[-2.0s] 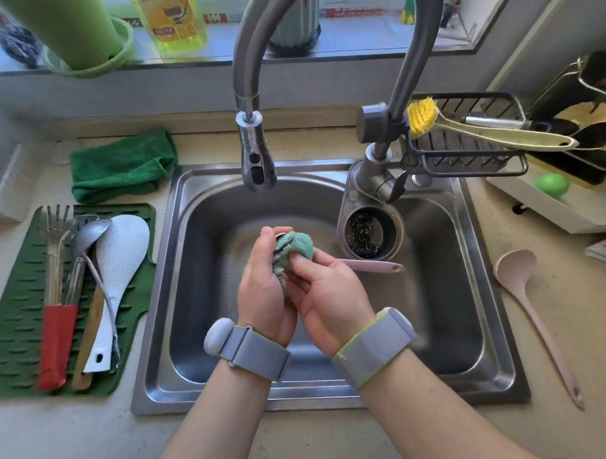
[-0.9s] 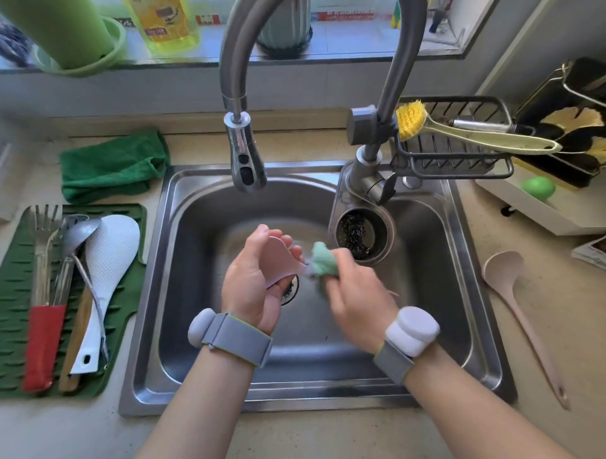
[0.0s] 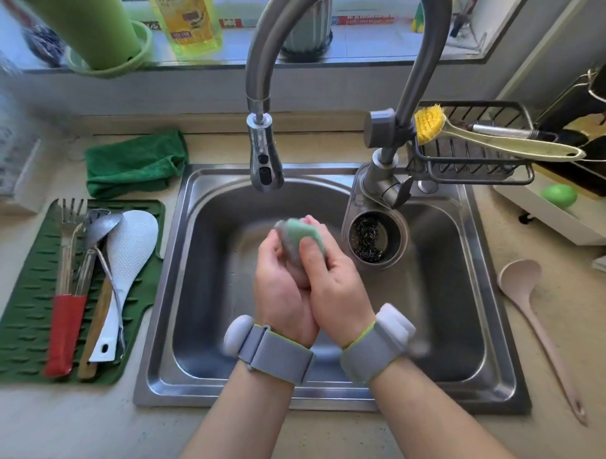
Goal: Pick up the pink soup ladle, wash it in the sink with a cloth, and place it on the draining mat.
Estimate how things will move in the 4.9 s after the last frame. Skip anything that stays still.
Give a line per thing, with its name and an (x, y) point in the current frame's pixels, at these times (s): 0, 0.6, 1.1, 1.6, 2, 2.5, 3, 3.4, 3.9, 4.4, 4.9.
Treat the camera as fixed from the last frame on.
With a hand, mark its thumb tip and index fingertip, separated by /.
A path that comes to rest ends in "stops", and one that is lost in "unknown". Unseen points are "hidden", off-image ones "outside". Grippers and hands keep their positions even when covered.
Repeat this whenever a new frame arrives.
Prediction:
small pink soup ladle: (297, 273) (310, 272) (294, 266) (288, 271) (271, 270) (283, 264) (265, 248) (336, 269) (305, 251) (276, 233) (279, 262)
light green dishcloth: (299, 238) (305, 228) (289, 243) (288, 227) (290, 245) (319, 259) (294, 239) (252, 257) (271, 243) (268, 249) (276, 229)
left hand: (284, 234)/(314, 225) (265, 220)/(326, 211) (259, 209)/(308, 211) (240, 224)/(304, 214) (244, 223)/(257, 227) (248, 227)/(251, 226) (242, 213)/(240, 210) (255, 223)/(282, 217) (262, 218)/(314, 214) (255, 213)/(310, 208) (250, 214)/(303, 205)
right hand: (298, 237)/(284, 222) (316, 227)/(307, 203) (286, 254)/(281, 213) (294, 233)/(282, 206) (304, 256)/(295, 240) (326, 257)/(315, 278) (307, 254)/(303, 230) (277, 259)/(265, 236) (298, 268)/(270, 242) (300, 269)/(271, 235) (293, 243)/(272, 212)

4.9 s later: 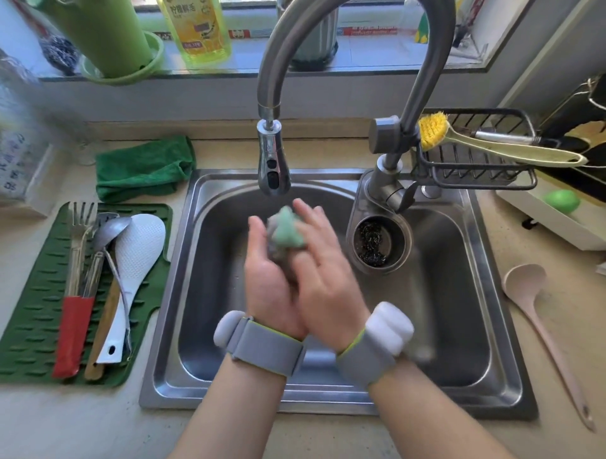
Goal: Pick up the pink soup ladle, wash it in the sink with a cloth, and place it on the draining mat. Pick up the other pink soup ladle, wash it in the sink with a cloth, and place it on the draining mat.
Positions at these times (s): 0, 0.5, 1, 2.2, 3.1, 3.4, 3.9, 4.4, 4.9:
small pink soup ladle: (287, 265) (293, 265) (292, 267) hidden (255, 265) (235, 271) (105, 261) (76, 279) (66, 260)
light green dishcloth: (285, 232) (329, 265) (336, 274) (277, 317) (324, 282) (298, 293) (177, 288) (77, 278) (100, 300)
left hand: (260, 217)/(310, 210) (260, 229)/(267, 221) (260, 228)/(269, 215) (271, 227)/(291, 236) (171, 222)/(220, 218) (253, 285)/(260, 265) (94, 273)/(98, 274) (42, 287)/(40, 285) (52, 287)/(45, 289)
right hand: (301, 246)/(281, 216) (343, 271)/(334, 279) (335, 274)/(327, 281) (270, 260)/(266, 274) (332, 268)/(331, 278) (308, 280)/(310, 292) (183, 277)/(184, 284) (84, 258)/(77, 268) (109, 262)/(117, 291)

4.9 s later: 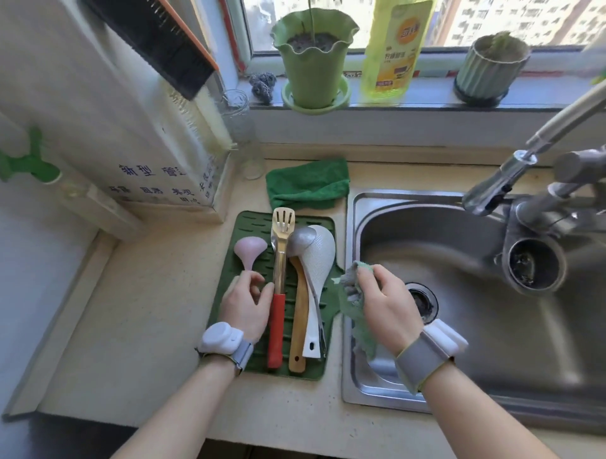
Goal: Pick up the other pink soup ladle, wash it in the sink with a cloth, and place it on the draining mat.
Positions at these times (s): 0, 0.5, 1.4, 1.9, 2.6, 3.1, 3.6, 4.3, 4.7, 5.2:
small pink soup ladle: (249, 261) (242, 283) stops
larger pale pink soup ladle: outside outside outside outside outside outside outside (549, 285) (555, 283) outside
light green dishcloth: (353, 298) (549, 343) outside outside (530, 278) (532, 267) (525, 277) (559, 298) (576, 299) (530, 279)
left hand: (271, 284)/(263, 285) (513, 297)/(504, 297) outside outside (522, 255)/(537, 266) (517, 247)/(543, 259) (517, 254)/(532, 262) (496, 245)/(505, 252) (498, 242)/(507, 248) (526, 250)/(540, 258)
right hand: (361, 265)/(366, 291) (556, 302)/(548, 328) outside outside (536, 295)/(530, 280) (526, 272)/(522, 255) (519, 275)/(507, 285) (564, 298)/(555, 297) (581, 299)/(567, 297) (534, 286)/(520, 276)

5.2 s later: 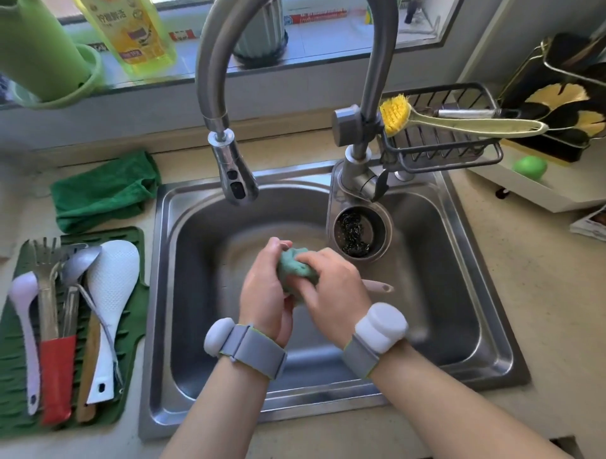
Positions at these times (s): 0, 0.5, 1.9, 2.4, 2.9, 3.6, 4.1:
larger pale pink soup ladle: (367, 285) (355, 270) (299, 272) (308, 256) (297, 254) (297, 269) hidden
light green dishcloth: (294, 267) (280, 260) (366, 267) (330, 259) (336, 251) (295, 235) (278, 246)
left hand: (280, 237)/(294, 244) (258, 241)/(291, 244) (254, 233)/(272, 238) (284, 240)/(304, 247) (280, 238)/(289, 232) (258, 225)/(314, 222) (250, 216)/(311, 217)
right hand: (293, 276)/(289, 264) (273, 256)/(269, 261) (369, 271)/(365, 266) (338, 273)/(335, 256) (339, 253)/(331, 244) (305, 229)/(284, 213) (286, 269)/(267, 237)

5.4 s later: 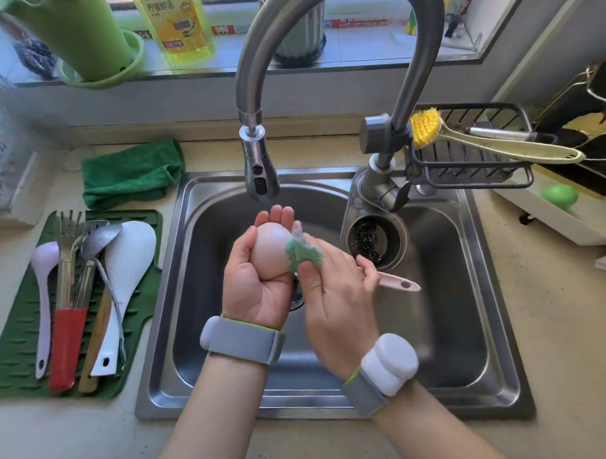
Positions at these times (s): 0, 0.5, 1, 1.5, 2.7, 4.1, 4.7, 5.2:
larger pale pink soup ladle: (282, 256) (300, 262) (303, 265) (305, 260) (278, 249) (288, 267) (296, 283) (294, 281)
light green dishcloth: (302, 252) (335, 284) (336, 276) (326, 264) (287, 266) (355, 283) (302, 242) (302, 248)
left hand: (266, 226)/(272, 214) (252, 223)/(256, 211) (260, 228)/(266, 217) (262, 227)/(263, 214) (256, 225)/(270, 215) (236, 223)/(234, 211) (289, 234)/(312, 223) (263, 224)/(314, 222)
right hand: (307, 261)/(296, 238) (349, 268)/(337, 261) (345, 275)/(332, 270) (330, 259)/(320, 255) (300, 256)/(295, 230) (357, 276)/(354, 283) (298, 235)/(292, 207) (307, 227)/(293, 206)

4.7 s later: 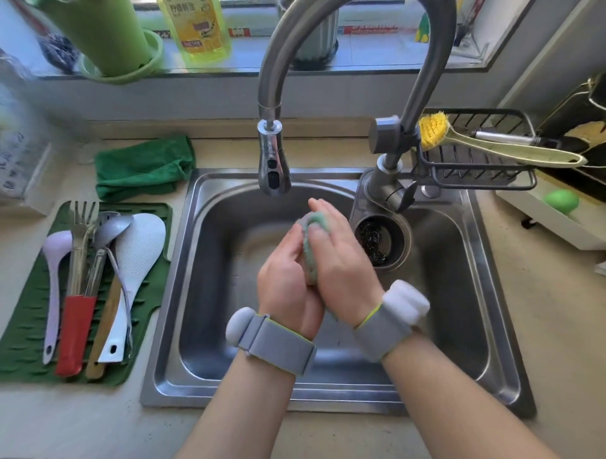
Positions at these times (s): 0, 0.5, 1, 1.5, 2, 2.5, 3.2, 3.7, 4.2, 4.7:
larger pale pink soup ladle: (308, 273) (307, 268) (293, 253) (290, 256) (252, 255) (46, 255) (24, 273) outside hidden hidden
light green dishcloth: (312, 235) (312, 240) (319, 277) (335, 278) (274, 284) (154, 286) (71, 272) (123, 278) (454, 187) (462, 127)
left hand: (300, 227)/(321, 218) (277, 215)/(325, 216) (252, 207)/(252, 203) (247, 211)/(245, 203) (252, 267)/(267, 262) (46, 250)/(57, 243) (45, 252)/(42, 261) (103, 244)/(109, 254) (391, 204)/(391, 190) (398, 179)/(400, 147)
right hand: (310, 227)/(303, 201) (319, 219)/(304, 199) (328, 261)/(323, 279) (339, 267)/(334, 289) (269, 270)/(274, 283) (162, 257)/(158, 273) (67, 242)/(81, 264) (134, 233)/(132, 232) (482, 159)/(485, 156) (442, 138)/(433, 157)

